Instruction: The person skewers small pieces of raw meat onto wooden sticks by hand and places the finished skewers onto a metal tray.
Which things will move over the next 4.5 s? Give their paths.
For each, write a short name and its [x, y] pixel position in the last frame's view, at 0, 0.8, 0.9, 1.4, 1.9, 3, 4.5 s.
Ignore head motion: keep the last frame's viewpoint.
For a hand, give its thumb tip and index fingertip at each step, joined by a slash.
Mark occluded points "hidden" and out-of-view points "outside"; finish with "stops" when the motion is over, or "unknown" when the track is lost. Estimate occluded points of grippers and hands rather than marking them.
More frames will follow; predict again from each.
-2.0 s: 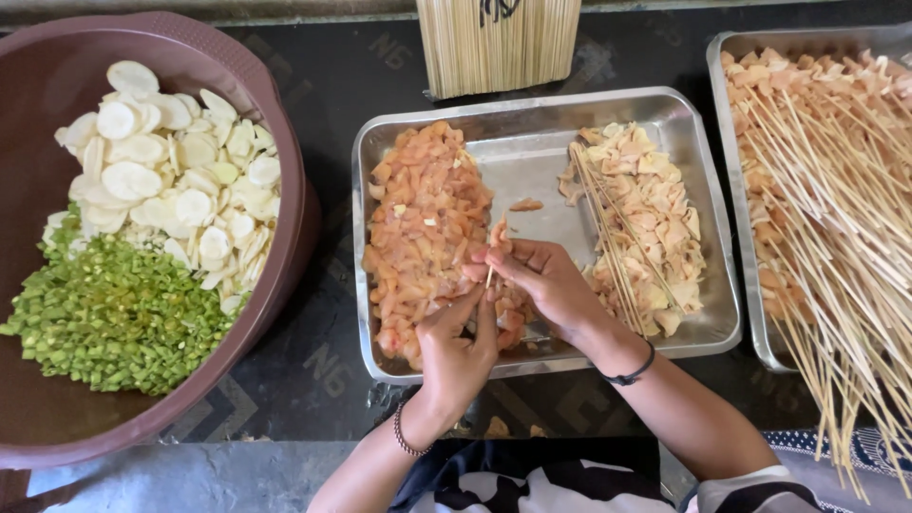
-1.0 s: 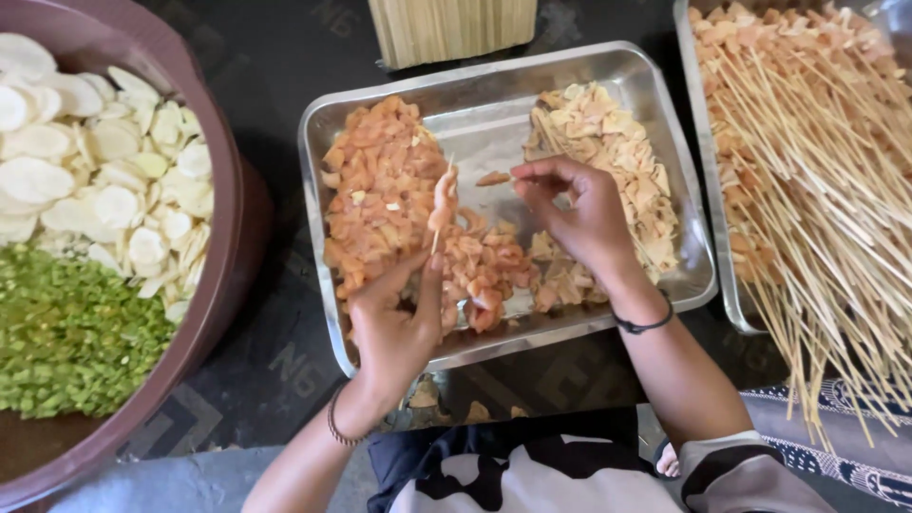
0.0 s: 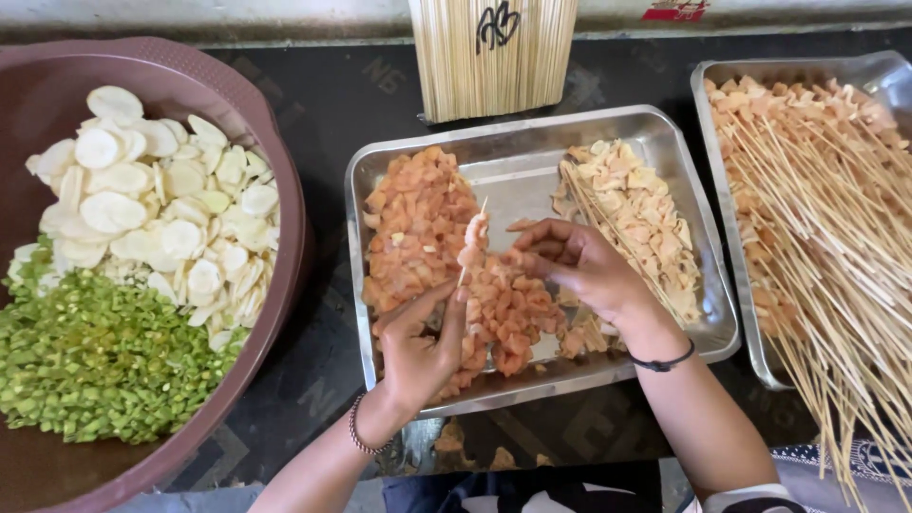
wooden skewer with raw meat: [463, 274] [471, 277] [470, 274] [478, 282] [497, 287] [497, 292] [481, 295]
small raw meat piece: hidden [536, 220] [534, 223] [535, 228] [541, 220] [534, 230] [514, 226]
left hand: [461, 291]/[460, 277] [469, 294]/[466, 282] [467, 293]/[465, 281] [477, 297]/[477, 289] [488, 308]/[487, 300] [488, 312]/[489, 301] [480, 313]/[483, 296]
right hand: [527, 259]/[513, 245] [531, 246]/[512, 222] [527, 243]/[512, 226] [544, 227]/[528, 212] [554, 219]/[539, 211] [547, 232]/[534, 232] [539, 236]/[523, 222]

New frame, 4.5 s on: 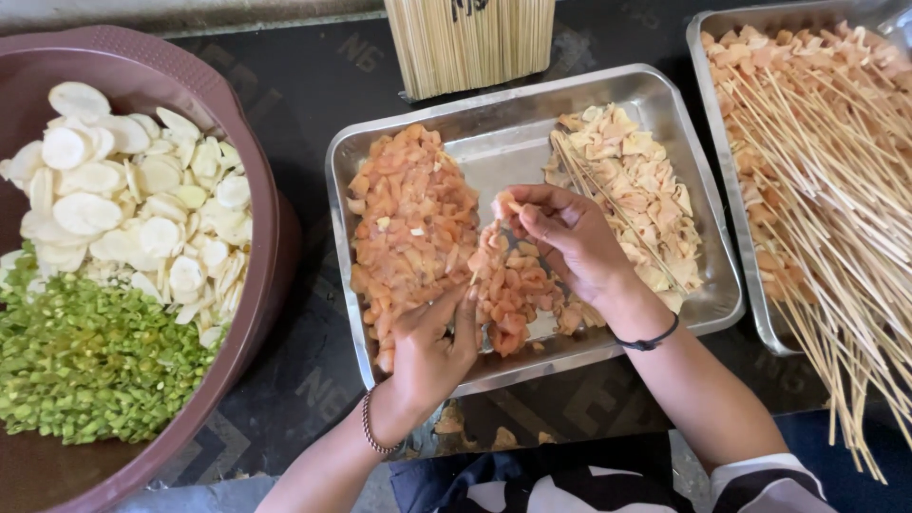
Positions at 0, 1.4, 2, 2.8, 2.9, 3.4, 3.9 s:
right hand: [532, 213]/[516, 199] [505, 236]/[494, 240] [514, 227]/[503, 226] [517, 229]/[509, 215] [527, 216]/[508, 211] [528, 214]/[506, 220] [522, 222]/[500, 230]

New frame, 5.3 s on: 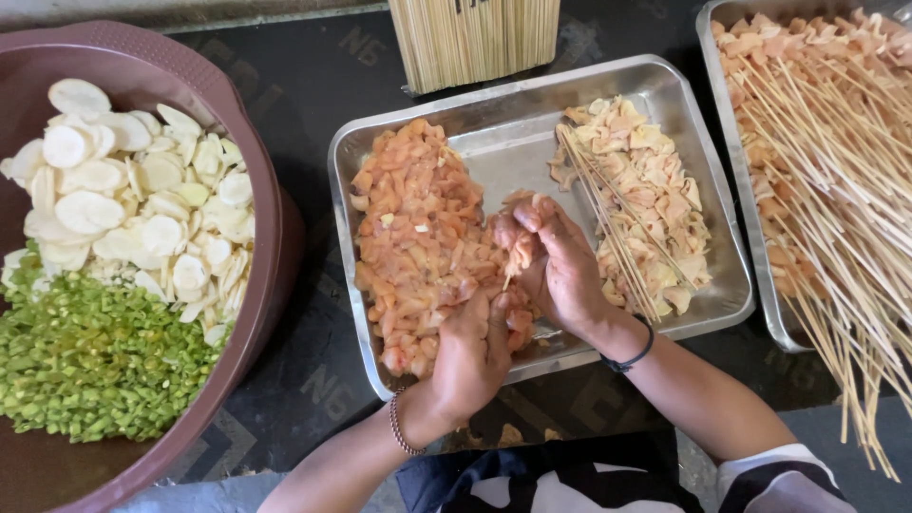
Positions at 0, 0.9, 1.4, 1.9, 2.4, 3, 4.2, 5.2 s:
wooden skewer with raw meat: [507, 281] [491, 273] [494, 276] [500, 279] [469, 268] [458, 267] [464, 270] [483, 282]
small raw meat piece: [524, 207] [513, 202] [517, 200] [542, 185] [533, 188] hidden hidden hidden
left hand: [505, 299]/[510, 301] [492, 293]/[500, 293] [495, 292]/[500, 293] [498, 299]/[501, 305] [471, 285]/[476, 290] [461, 282]/[465, 284] [468, 287]/[475, 287] [476, 301]/[475, 310]
right hand: [553, 206]/[536, 231] [534, 211]/[501, 210] [522, 216]/[492, 227] [552, 190]/[529, 194] [536, 198]/[518, 181] [508, 263]/[505, 247] [505, 253]/[496, 238] [539, 228]/[530, 217]

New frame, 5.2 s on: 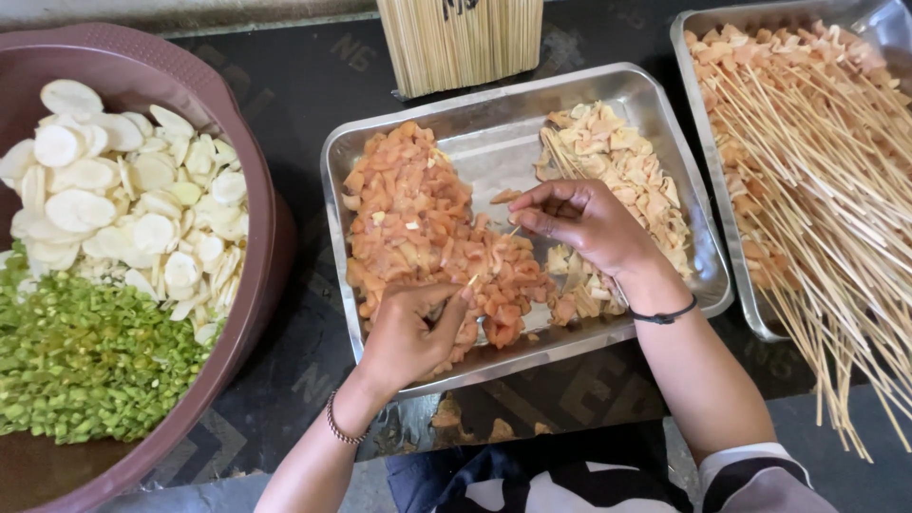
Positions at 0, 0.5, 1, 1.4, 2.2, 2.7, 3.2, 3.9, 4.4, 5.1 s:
wooden skewer with raw meat: [475, 276] [470, 276] [473, 282] [477, 297] [473, 276] [478, 280] [478, 280] [479, 275] [480, 281] [473, 277]
small raw meat piece: hidden hidden hidden [511, 255] [510, 212] [516, 209] [518, 204] [512, 202] [516, 200] [508, 212]
left hand: [467, 294]/[466, 303] [466, 293]/[467, 299] [466, 299]/[455, 321] [475, 309]/[468, 336] [475, 291]/[475, 287] stops
right hand: [527, 223]/[519, 213] [526, 229]/[518, 219] [523, 242]/[512, 234] [520, 264]/[508, 255] [525, 222]/[513, 222] [521, 228]/[513, 229] [525, 221]/[514, 215] [533, 203]/[510, 213] [519, 216]/[509, 224] [519, 233]/[523, 237]

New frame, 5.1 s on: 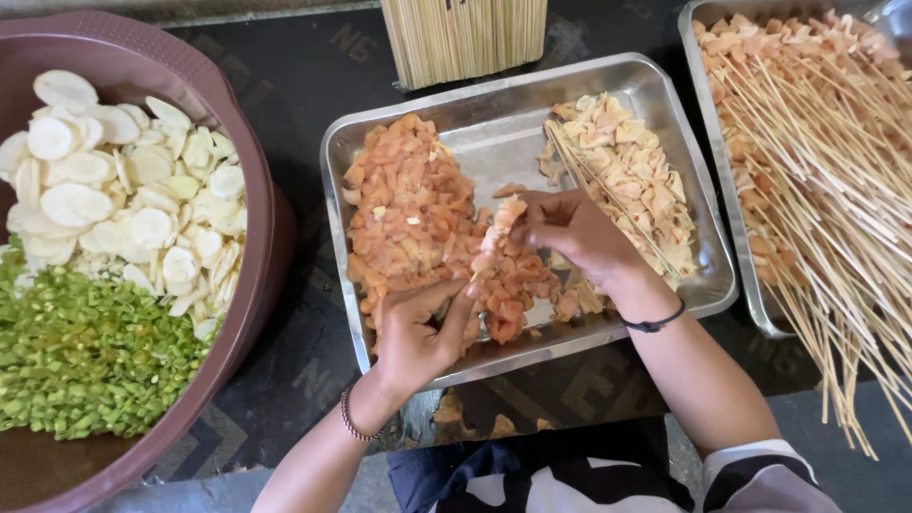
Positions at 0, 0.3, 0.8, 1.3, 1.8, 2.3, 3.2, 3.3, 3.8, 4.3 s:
small raw meat piece: [512, 208] [508, 206] [517, 211] [525, 208] [517, 207] [506, 209] [507, 213] [508, 215] [515, 223] [523, 227]
left hand: [476, 289]/[482, 289] [472, 286]/[474, 287] [481, 291]/[484, 298] [483, 293]/[486, 312] [477, 292]/[484, 313] [473, 287]/[481, 309] [471, 286]/[478, 313] [470, 286]/[479, 314] [470, 290]/[478, 323] [475, 293]/[481, 327]
right hand: [523, 229]/[527, 233] [518, 234]/[494, 218] [531, 210]/[517, 220] [539, 203]/[524, 211] [537, 201]/[512, 219] [525, 214]/[508, 216] [535, 206]/[499, 209] [532, 215]/[498, 214] [529, 222]/[514, 215] [535, 214]/[524, 216]

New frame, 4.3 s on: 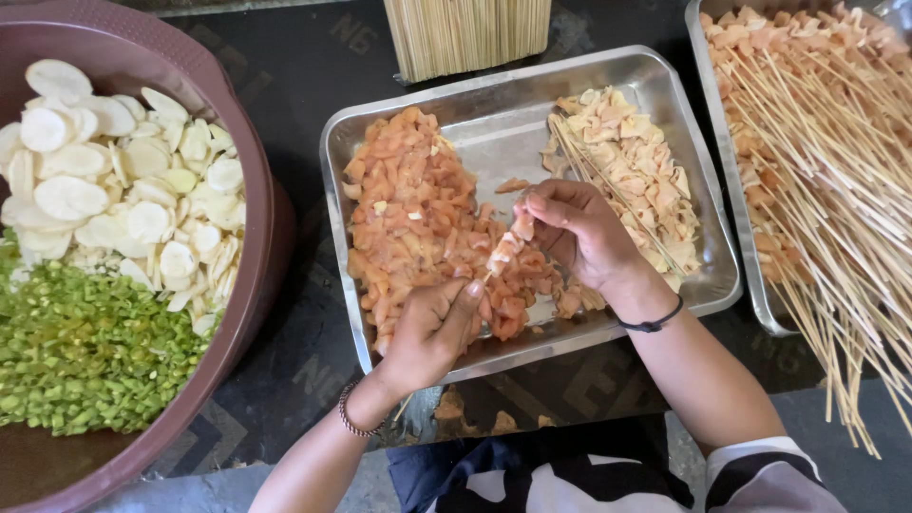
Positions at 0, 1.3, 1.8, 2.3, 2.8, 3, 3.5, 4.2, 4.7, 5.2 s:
wooden skewer with raw meat: [487, 275] [480, 267] [481, 270] [479, 266] [453, 256] [416, 253] [397, 258] outside hidden hidden
small raw meat piece: [524, 221] [510, 213] [510, 214] [506, 212] [475, 192] [405, 180] [327, 189] outside hidden hidden
left hand: [476, 288]/[481, 322] [471, 280]/[480, 311] [475, 282]/[481, 313] [474, 280]/[481, 308] [449, 273]/[470, 303] [414, 269]/[442, 284] [393, 263]/[418, 262] [485, 274]/[462, 223] stops
right hand: [537, 207]/[526, 210] [499, 245]/[484, 239] [486, 264]/[479, 258] [490, 250]/[480, 246] [513, 228]/[471, 214] [489, 249]/[467, 218] [453, 322]/[442, 325] outside [854, 46]/[851, 36] [695, 242]/[693, 241]

